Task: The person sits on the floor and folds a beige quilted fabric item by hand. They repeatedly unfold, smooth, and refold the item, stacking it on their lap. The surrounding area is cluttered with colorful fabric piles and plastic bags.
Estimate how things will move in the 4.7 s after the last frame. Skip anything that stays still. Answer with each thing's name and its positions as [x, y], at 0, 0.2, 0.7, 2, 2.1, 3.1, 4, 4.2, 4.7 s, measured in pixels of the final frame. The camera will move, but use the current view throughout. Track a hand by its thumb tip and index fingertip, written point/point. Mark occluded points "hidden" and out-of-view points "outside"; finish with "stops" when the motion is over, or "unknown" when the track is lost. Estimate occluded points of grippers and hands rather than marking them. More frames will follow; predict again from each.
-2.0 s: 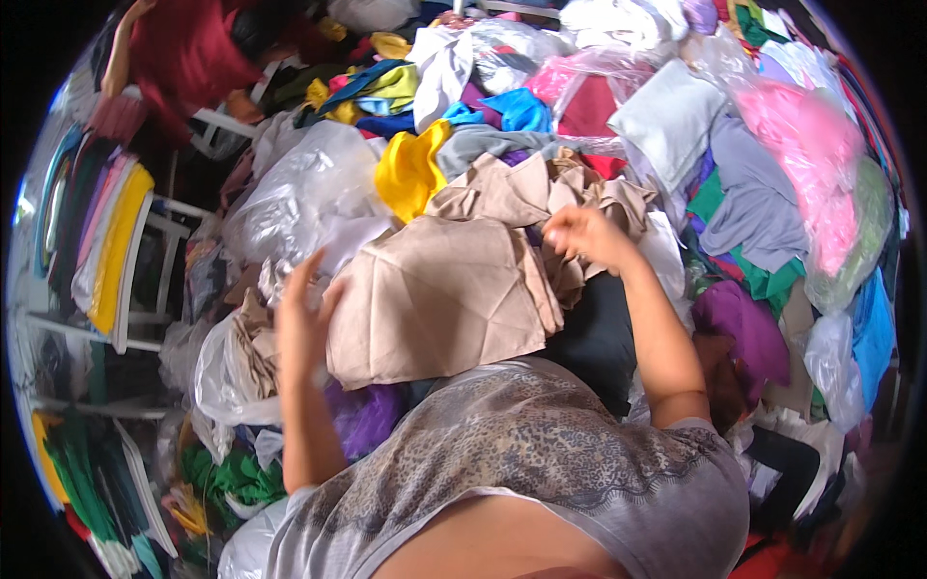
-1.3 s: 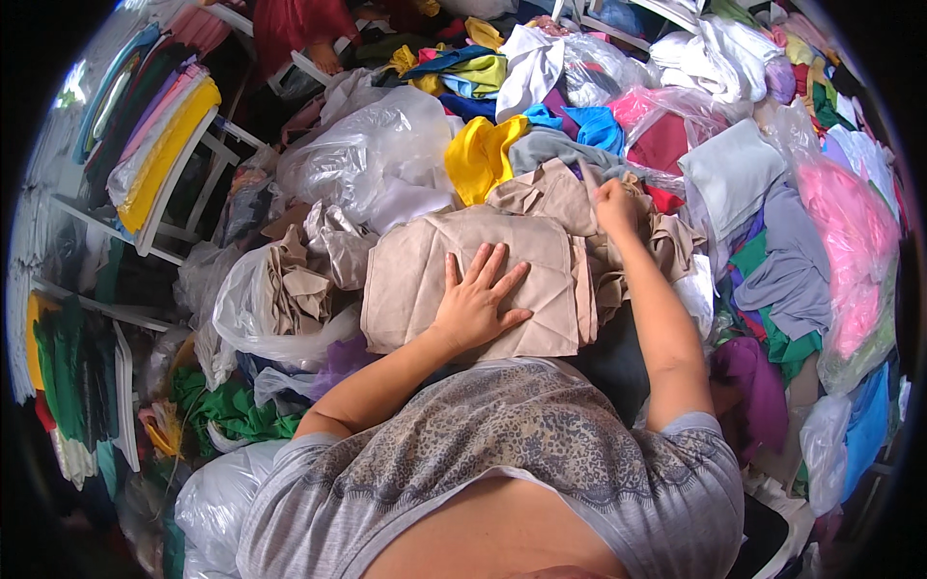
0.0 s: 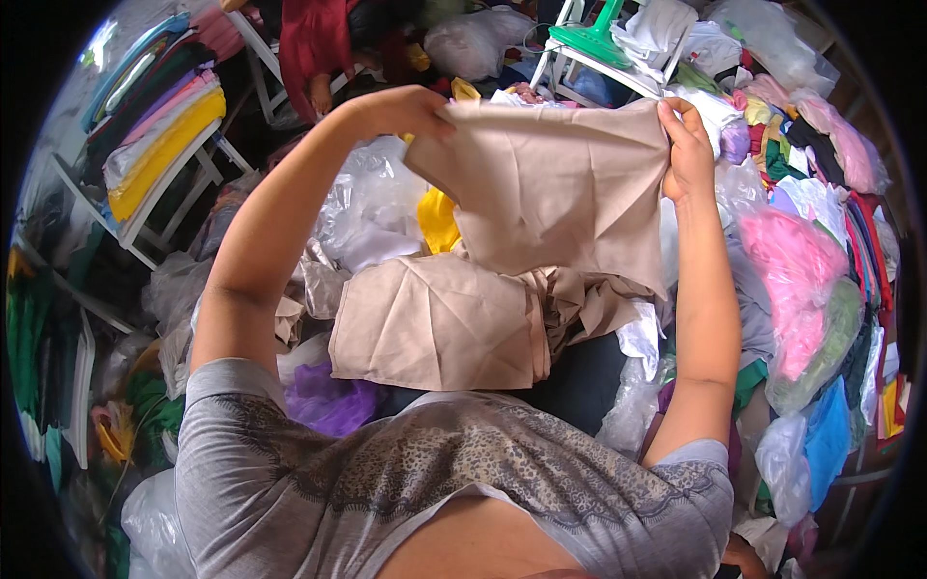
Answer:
beige cloth napkin: [558, 188] [524, 144] [444, 277] [449, 318] [449, 318] [449, 318] [449, 318] [449, 318] hidden
beige cloth napkin: hidden hidden [586, 271] [597, 273] [589, 269] [624, 213] [486, 187] [457, 216] [455, 304]
left hand: [453, 139]/[451, 129] [403, 81]/[408, 73] [334, 345]/[345, 342] [455, 362]/[461, 317] [454, 359]/[458, 314] [573, 197]/[565, 185] [266, 164]/[275, 152] [241, 134]/[255, 127] [374, 199]/[362, 176]
right hand: [661, 103]/[663, 102] [641, 104]/[643, 82] [543, 329]/[539, 318] [570, 292]/[578, 279] [584, 282]/[586, 277] [703, 124]/[685, 124] [724, 184]/[704, 163] [672, 167]/[654, 159] [551, 216]/[564, 217]

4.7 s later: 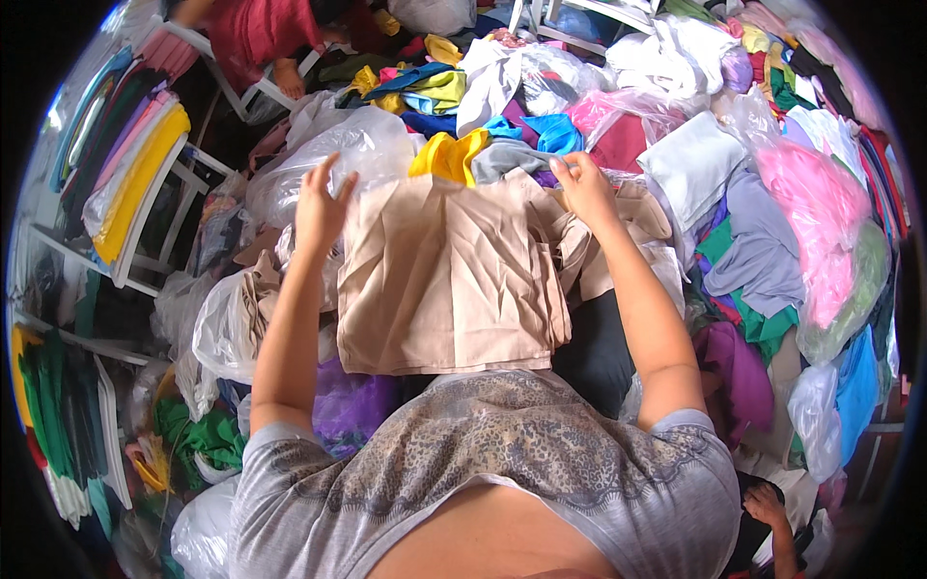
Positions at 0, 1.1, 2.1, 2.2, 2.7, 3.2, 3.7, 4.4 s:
beige cloth napkin: [608, 239] [597, 229] [601, 197] [584, 184] [469, 114] [431, 242] [429, 257] [451, 287]
left hand: [356, 177]/[338, 156] [497, 357]/[507, 340] [560, 114]/[568, 106] [529, 74]/[539, 77] [358, 7]/[362, 17] [320, 301]/[332, 293] [318, 273]/[329, 285] [456, 305]/[451, 255]
right hand: [552, 164]/[566, 163] [621, 181]/[616, 172] [627, 134]/[615, 121] [621, 143]/[614, 126] [600, 100]/[608, 95] [542, 300]/[533, 292] [549, 294]/[540, 285] [587, 237]/[593, 231]

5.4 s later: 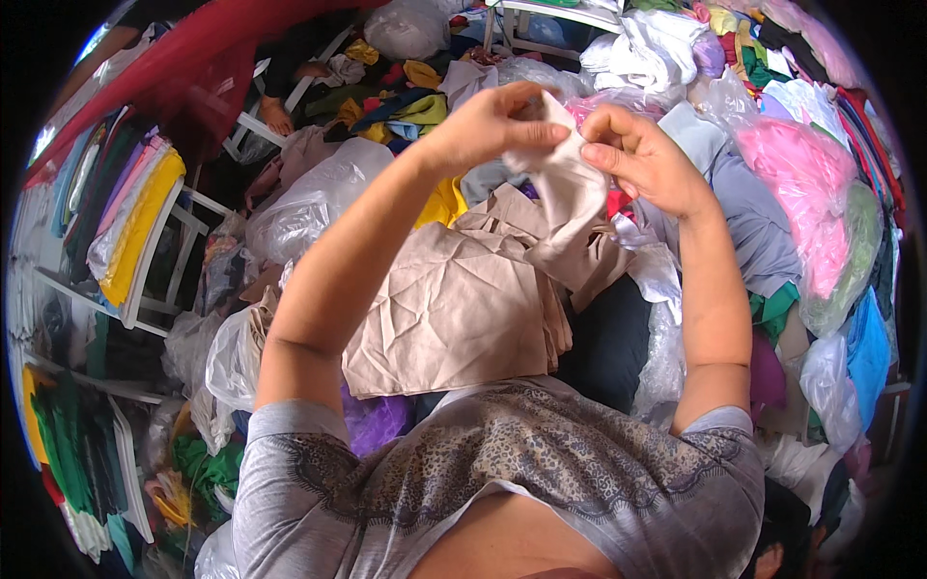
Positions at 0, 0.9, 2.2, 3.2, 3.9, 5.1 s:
beige cloth napkin: [569, 195] [424, 243] [457, 343] stops
beige cloth napkin: hidden hidden [548, 235] [505, 302] [504, 309] [496, 289]
left hand: [561, 135]/[566, 104] [301, 336]/[312, 329] [540, 261]/[522, 208] [473, 276]/[501, 270] [488, 254]/[485, 234] [432, 311]/[428, 281]
right hand: [587, 154]/[586, 152] [528, 306]/[527, 295] [578, 234]/[574, 221] [520, 295]/[512, 274] [519, 307]/[516, 296] [588, 245]/[593, 239]

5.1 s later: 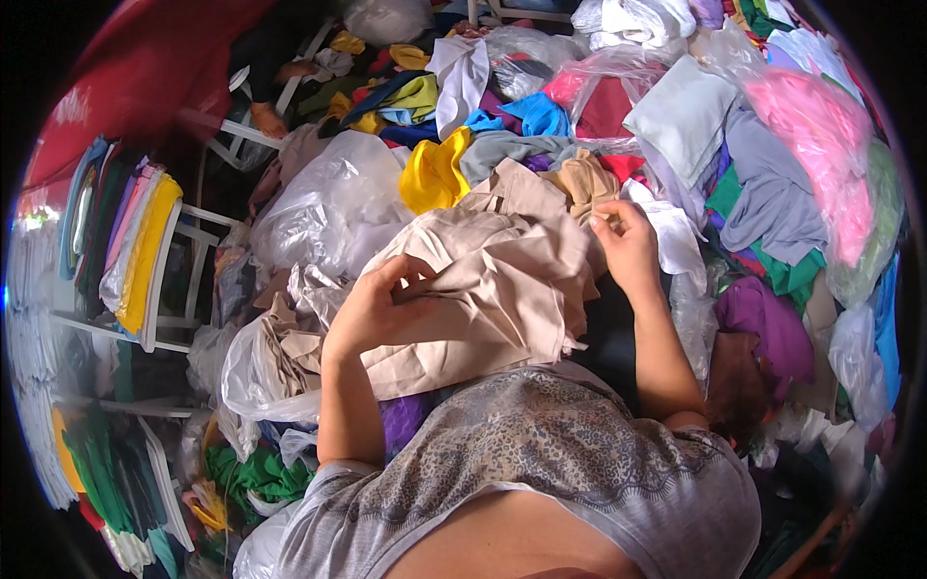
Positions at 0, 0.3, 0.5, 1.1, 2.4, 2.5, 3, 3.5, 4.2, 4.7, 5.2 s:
beige cloth napkin: [500, 275] [479, 271] [475, 269] [474, 278] [388, 137] [371, 162] [532, 199] [510, 250] [450, 293] stops
left hand: [433, 306]/[426, 275] [433, 304]/[426, 290] [424, 300]/[418, 287] [421, 323]/[402, 301] [245, 159]/[233, 156] [207, 192]/[192, 186] [480, 270]/[456, 206] [211, 354]/[176, 337] [356, 238]/[338, 218] [533, 340]/[522, 313] [539, 320]/[540, 294]
right hand: [596, 218]/[602, 212] [517, 313]/[517, 284] [518, 304]/[514, 281] [524, 301]/[525, 289] [553, 23]/[540, 20] [565, 28]/[546, 22] [505, 132]/[489, 109] [648, 125]/[622, 106] [501, 163]/[503, 166] [604, 228]/[619, 204] [626, 235]/[633, 219]

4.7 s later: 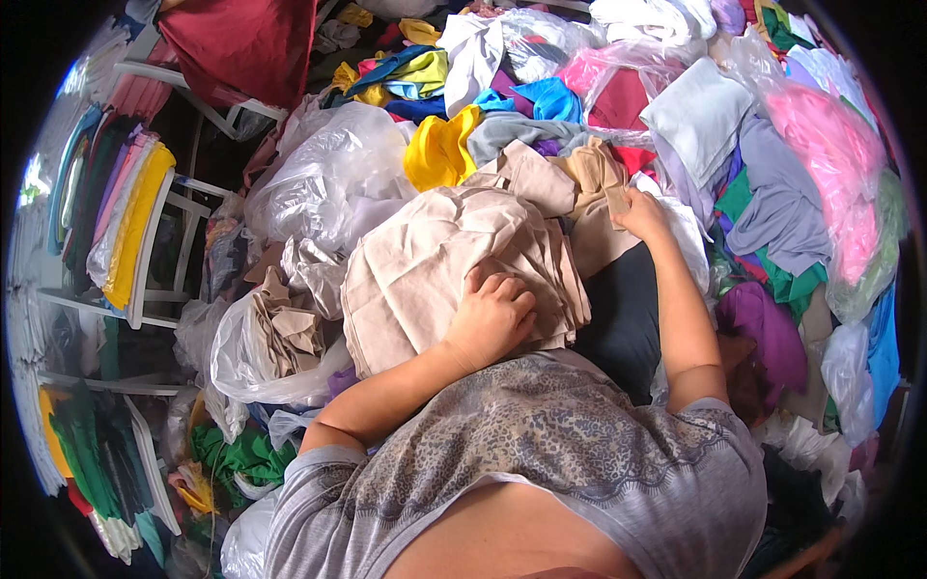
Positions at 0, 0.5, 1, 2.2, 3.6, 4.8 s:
beige cloth napkin: [601, 236] [601, 240] [625, 228] [634, 212] [504, 101] [423, 235]
left hand: [535, 328]/[526, 300] [545, 309]/[548, 282] [491, 300]/[472, 251] [666, 196]/[688, 135] [347, 66]/[351, 53] [305, 275]/[309, 265]
right hand: [610, 219]/[626, 197] [630, 228]/[639, 213] [665, 208]/[665, 200] [705, 177]/[692, 103] outside [589, 216]/[589, 207]

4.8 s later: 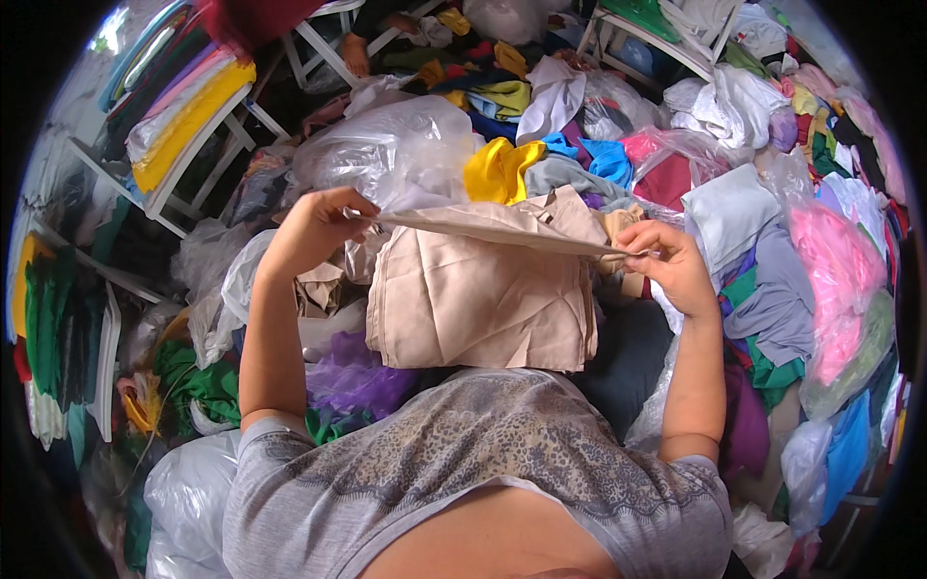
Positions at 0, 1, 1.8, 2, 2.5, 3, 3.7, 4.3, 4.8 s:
beige cloth napkin: [492, 227] [486, 260] [499, 290] [499, 290] [499, 290] [499, 290] [499, 290] [499, 290] hidden
beige cloth napkin: [565, 211] hidden [569, 216] [595, 191] [625, 173] [631, 189] [552, 116] [528, 189] [486, 284]
left hand: [363, 225]/[371, 217] [374, 135]/[368, 139] [517, 317]/[518, 271] [519, 315]/[520, 269] [621, 153]/[603, 164] [659, 103]/[669, 90] outside [340, 54]/[389, 42] [403, 188]/[412, 197]
right hand: [629, 259]/[632, 251] [587, 156]/[590, 153] [594, 216]/[599, 214] [624, 191]/[628, 187] [671, 163]/[674, 157] [679, 199]/[680, 187] [705, 187]/[707, 178] [726, 161]/[717, 147] [569, 207]/[571, 208]

